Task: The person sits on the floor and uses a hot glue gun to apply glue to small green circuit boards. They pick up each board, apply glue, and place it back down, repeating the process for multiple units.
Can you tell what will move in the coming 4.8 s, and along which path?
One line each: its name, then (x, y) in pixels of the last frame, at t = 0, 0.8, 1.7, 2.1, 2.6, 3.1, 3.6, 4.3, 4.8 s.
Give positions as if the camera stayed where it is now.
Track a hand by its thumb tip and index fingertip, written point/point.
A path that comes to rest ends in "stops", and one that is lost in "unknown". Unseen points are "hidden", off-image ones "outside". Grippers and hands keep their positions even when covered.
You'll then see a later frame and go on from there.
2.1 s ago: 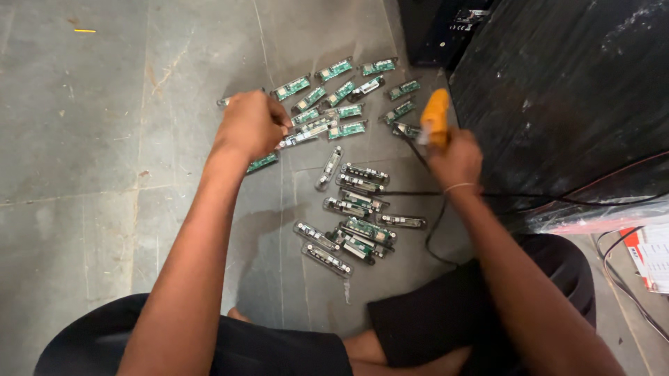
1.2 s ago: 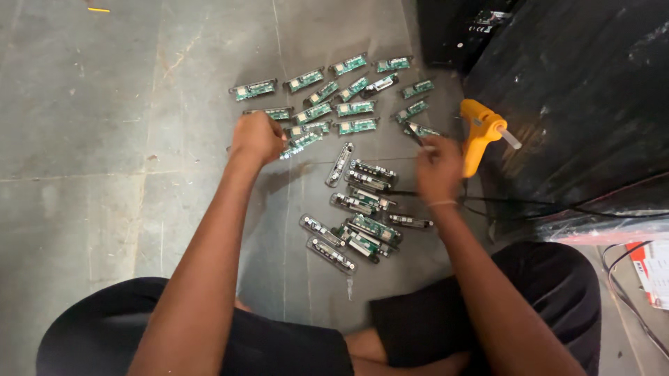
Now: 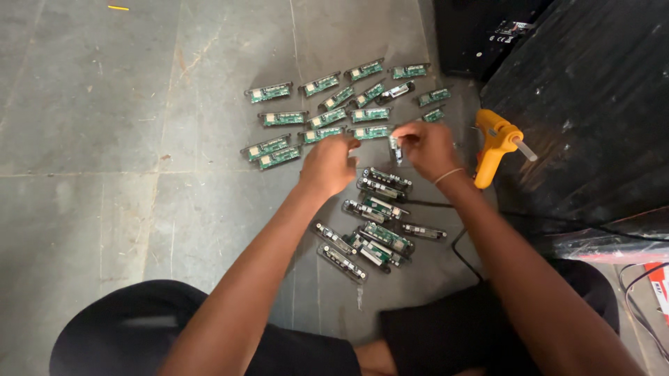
green circuit board: hidden (344, 161) (337, 161) (337, 161) (337, 161) (337, 161) (337, 161) (335, 157) (280, 48)
green circuit board: (396, 149) (370, 156) (375, 123) (357, 143) (366, 113) (318, 54) (310, 66) (327, 63) (327, 63)
left hand: (354, 161)/(357, 145) (334, 152)/(338, 140) (347, 118)/(352, 111) (348, 114)/(355, 114) (339, 114)/(345, 115) (313, 153)/(307, 136) (318, 165)/(313, 156) (283, 141)/(283, 130) (294, 132)/(287, 128)
right hand: (401, 139)/(396, 134) (393, 151)/(389, 143) (400, 143)/(403, 135) (371, 132)/(372, 115) (386, 131)/(389, 118) (343, 52)/(341, 48) (335, 54)/(330, 50) (351, 150)/(348, 147) (298, 42)/(294, 39)

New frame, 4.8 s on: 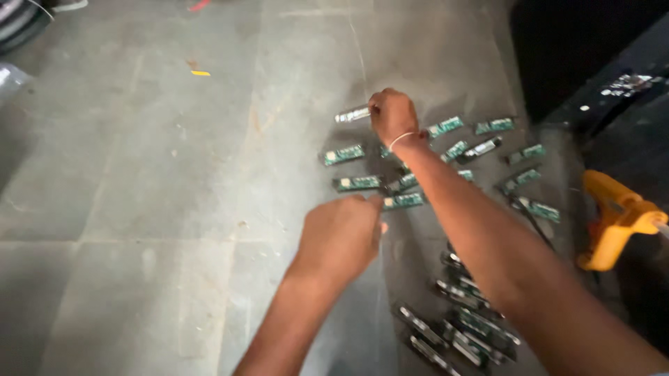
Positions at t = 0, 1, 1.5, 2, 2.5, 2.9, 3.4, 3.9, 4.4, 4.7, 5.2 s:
green circuit board: (354, 113) (351, 119) (348, 106) (365, 128) stops
green circuit board: (336, 217) (336, 217) (336, 217) (336, 217) (336, 217) (336, 217) (336, 217) (336, 217) (336, 217) (342, 219) (347, 206)
left hand: (382, 223)/(373, 217) (389, 242)/(383, 235) (390, 258)/(394, 248) (387, 254)/(395, 247) (439, 207)/(436, 199) (543, 285)/(571, 272) (542, 289)/(546, 286) (379, 239)/(379, 229) (339, 250)/(342, 219) (341, 248)/(334, 212) (337, 228)/(331, 192)
right hand: (373, 105)/(368, 102) (366, 96)/(368, 82) (362, 89)/(365, 62) (376, 96)/(374, 85) (496, 191)/(490, 174) (607, 294)/(564, 246) (604, 310)/(568, 264) (624, 272)/(599, 250) (639, 255)/(623, 241) (623, 259)/(608, 246) (620, 254)/(603, 241)

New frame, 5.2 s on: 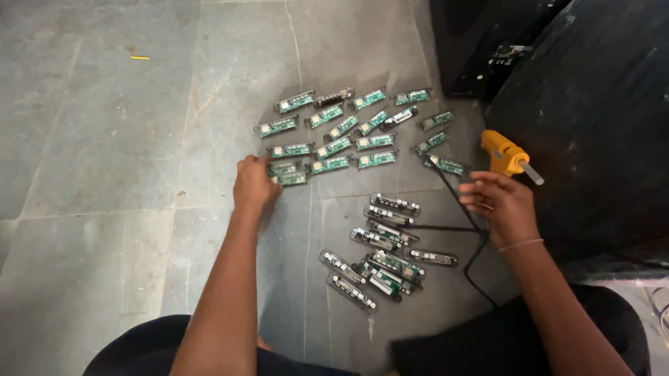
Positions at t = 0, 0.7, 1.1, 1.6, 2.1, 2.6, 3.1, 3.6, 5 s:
green circuit board: (282, 167) (276, 139) (267, 144) stops
green circuit board: (289, 179) (285, 149) (278, 154) stops
green circuit board: (290, 150) (290, 127) (285, 130) stops
green circuit board: (329, 164) (329, 164) (338, 169) (326, 155) (314, 158) stops
green circuit board: (376, 159) (376, 159) (376, 159) (376, 159) (380, 151) (373, 138) (381, 140) stops
green circuit board: (375, 141) (375, 141) (375, 141) (375, 141) (379, 137) (369, 128) stops
green circuit board: (432, 142) (432, 142) (432, 142) (432, 142) (432, 142) (432, 142) (425, 131) (424, 122) hidden
green circuit board: (445, 165) (445, 165) (445, 165) (445, 165) (445, 165) (445, 165) (445, 165) (445, 165) (425, 132)
left hand: (277, 188)/(270, 158) (273, 159)/(273, 129) (341, 175)/(344, 169) (328, 153)/(330, 149) (381, 157)/(395, 139) (411, 144)/(416, 133) (411, 135)/(415, 132) (415, 124)/(420, 119) (410, 130)/(413, 130)
right hand: (482, 181)/(473, 175) (480, 181)/(473, 174) (473, 183)/(466, 176) (474, 184)/(466, 178) (475, 181)/(468, 174) (489, 190)/(476, 180) (443, 218)/(433, 208) (449, 203)/(437, 204) (462, 228)/(458, 226)

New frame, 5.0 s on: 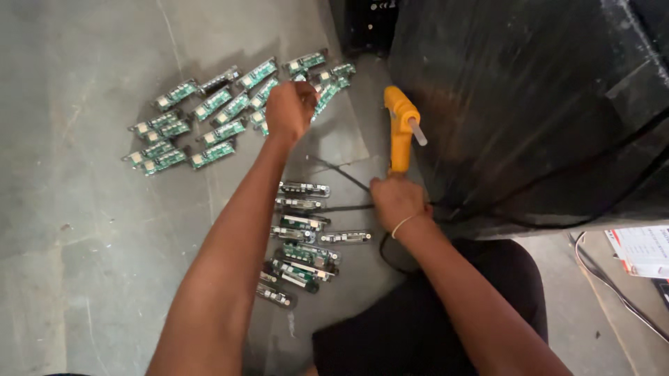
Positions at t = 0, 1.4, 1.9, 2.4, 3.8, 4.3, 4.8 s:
yellow hot glue gun: (402, 121) (402, 121) (414, 122) (414, 118) (346, 212) (329, 223) (317, 236)
green circuit board: (303, 189) (303, 189) (312, 170) (308, 177) (203, 178) (224, 187) (230, 189)
green circuit board: (298, 204) (298, 204) (315, 179) (287, 212) stops
left hand: (311, 97)/(316, 96) (314, 98)/(317, 96) (311, 187)/(306, 158) (299, 186)/(304, 170) (230, 185)/(223, 153) (217, 176)/(232, 160) (217, 177)/(239, 173)
right hand: (384, 193)/(381, 191) (398, 205)/(402, 198) (403, 156)/(430, 135) (398, 149)/(425, 134) (350, 237)/(339, 184) (333, 244)/(324, 196) (317, 262)/(310, 231)

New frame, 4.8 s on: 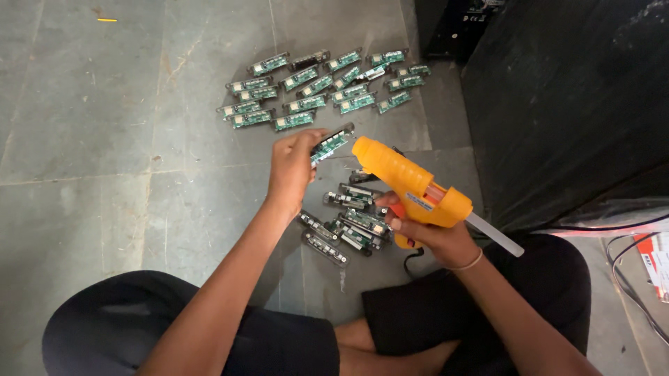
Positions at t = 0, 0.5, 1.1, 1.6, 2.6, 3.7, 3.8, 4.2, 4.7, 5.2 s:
green circuit board: (330, 145) (331, 149) (331, 149) (332, 149) (332, 148) (332, 149) (332, 149) (333, 149) (345, 149) (350, 145)
left hand: (313, 137)/(330, 138) (315, 144)/(330, 145) (315, 143)/(332, 143) (316, 143)/(333, 144) (315, 142)/(332, 143) (316, 143)/(332, 143) (316, 143)/(332, 143) (312, 132)/(332, 143) (316, 126)/(329, 159) (322, 128)/(326, 169)

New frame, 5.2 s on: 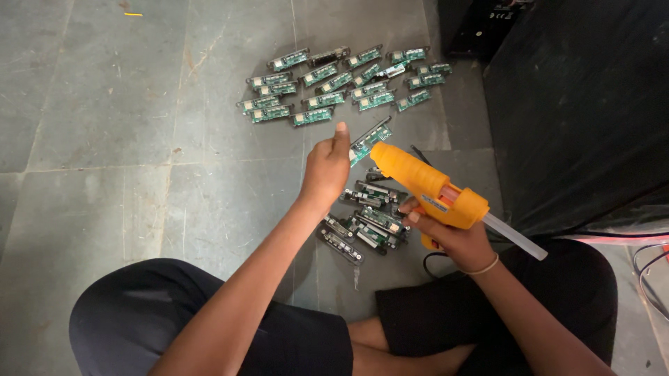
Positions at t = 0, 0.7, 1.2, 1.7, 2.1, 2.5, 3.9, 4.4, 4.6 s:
left hand: (342, 124)/(344, 165) (351, 130)/(348, 161) stops
right hand: (413, 218)/(412, 197) (412, 217)/(413, 196) (413, 221)/(414, 200) (412, 217)/(413, 198) (415, 219)/(415, 203) (420, 221)/(418, 205) (422, 218)/(423, 209) (423, 218)/(424, 209) (425, 217)/(429, 208)

